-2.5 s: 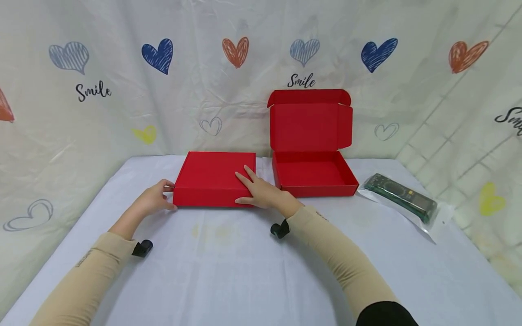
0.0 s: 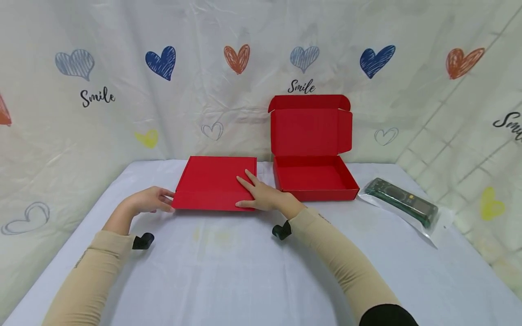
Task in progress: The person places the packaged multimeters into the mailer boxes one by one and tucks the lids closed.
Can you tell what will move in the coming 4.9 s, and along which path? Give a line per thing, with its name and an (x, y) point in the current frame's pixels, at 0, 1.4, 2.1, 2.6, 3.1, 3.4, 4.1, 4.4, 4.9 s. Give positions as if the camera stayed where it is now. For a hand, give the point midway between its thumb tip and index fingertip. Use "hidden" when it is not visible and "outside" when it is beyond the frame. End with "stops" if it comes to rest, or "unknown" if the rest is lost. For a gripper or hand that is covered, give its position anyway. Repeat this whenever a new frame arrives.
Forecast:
left hand: (181, 204) (181, 205) (182, 207) (181, 207) (185, 192) (196, 183) unknown

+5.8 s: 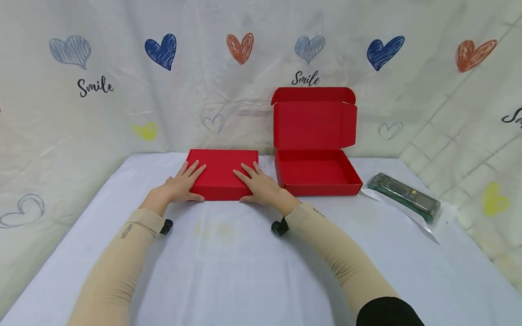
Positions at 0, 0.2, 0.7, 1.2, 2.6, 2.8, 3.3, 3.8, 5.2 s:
left hand: (209, 183) (210, 182) (209, 182) (204, 183) (207, 183) (208, 182) (210, 168) (231, 158) (291, 160)
right hand: (244, 187) (245, 186) (243, 186) (248, 186) (249, 186) (252, 188) (261, 187) (282, 178) (374, 159)

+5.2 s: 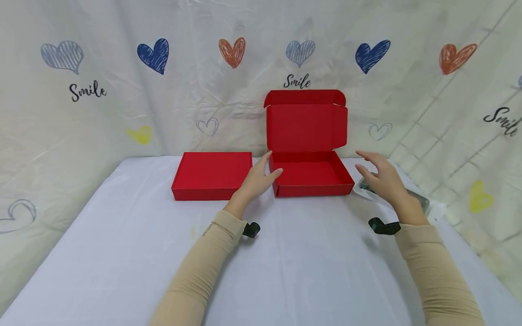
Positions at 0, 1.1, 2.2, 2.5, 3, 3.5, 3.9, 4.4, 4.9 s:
green multimeter in plastic bag: (396, 197) (395, 196) (395, 196) (395, 196) (395, 195) (399, 186) (396, 176) (378, 167) (359, 160)
left hand: (284, 161) (290, 172) (289, 175) stops
right hand: (364, 159) (385, 185) (381, 186) (383, 186) (383, 186) (386, 177) (385, 171) (368, 164) (352, 161)

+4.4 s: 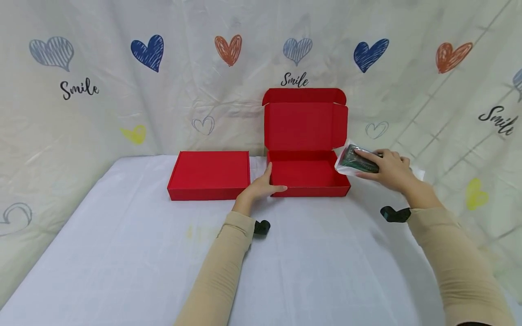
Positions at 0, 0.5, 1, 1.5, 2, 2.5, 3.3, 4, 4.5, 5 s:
green multimeter in plastic bag: (376, 166) (357, 160) (338, 160) (320, 160) (312, 162) (308, 165) (304, 167) (303, 169) (301, 172) (302, 174)
right hand: (365, 163) (350, 160) (330, 160) (313, 163) (305, 165) (300, 169) (296, 172) (295, 174) stops

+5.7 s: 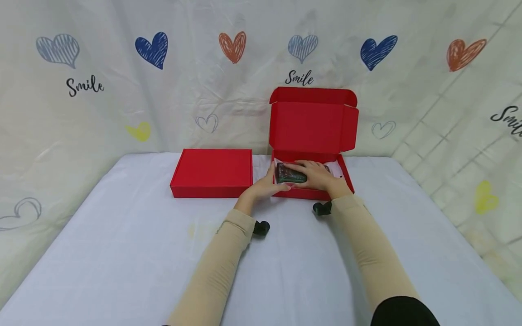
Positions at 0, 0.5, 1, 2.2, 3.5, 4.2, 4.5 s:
left hand: (289, 174) (287, 174) (287, 175) (285, 167) (277, 143) (280, 149) (283, 151)

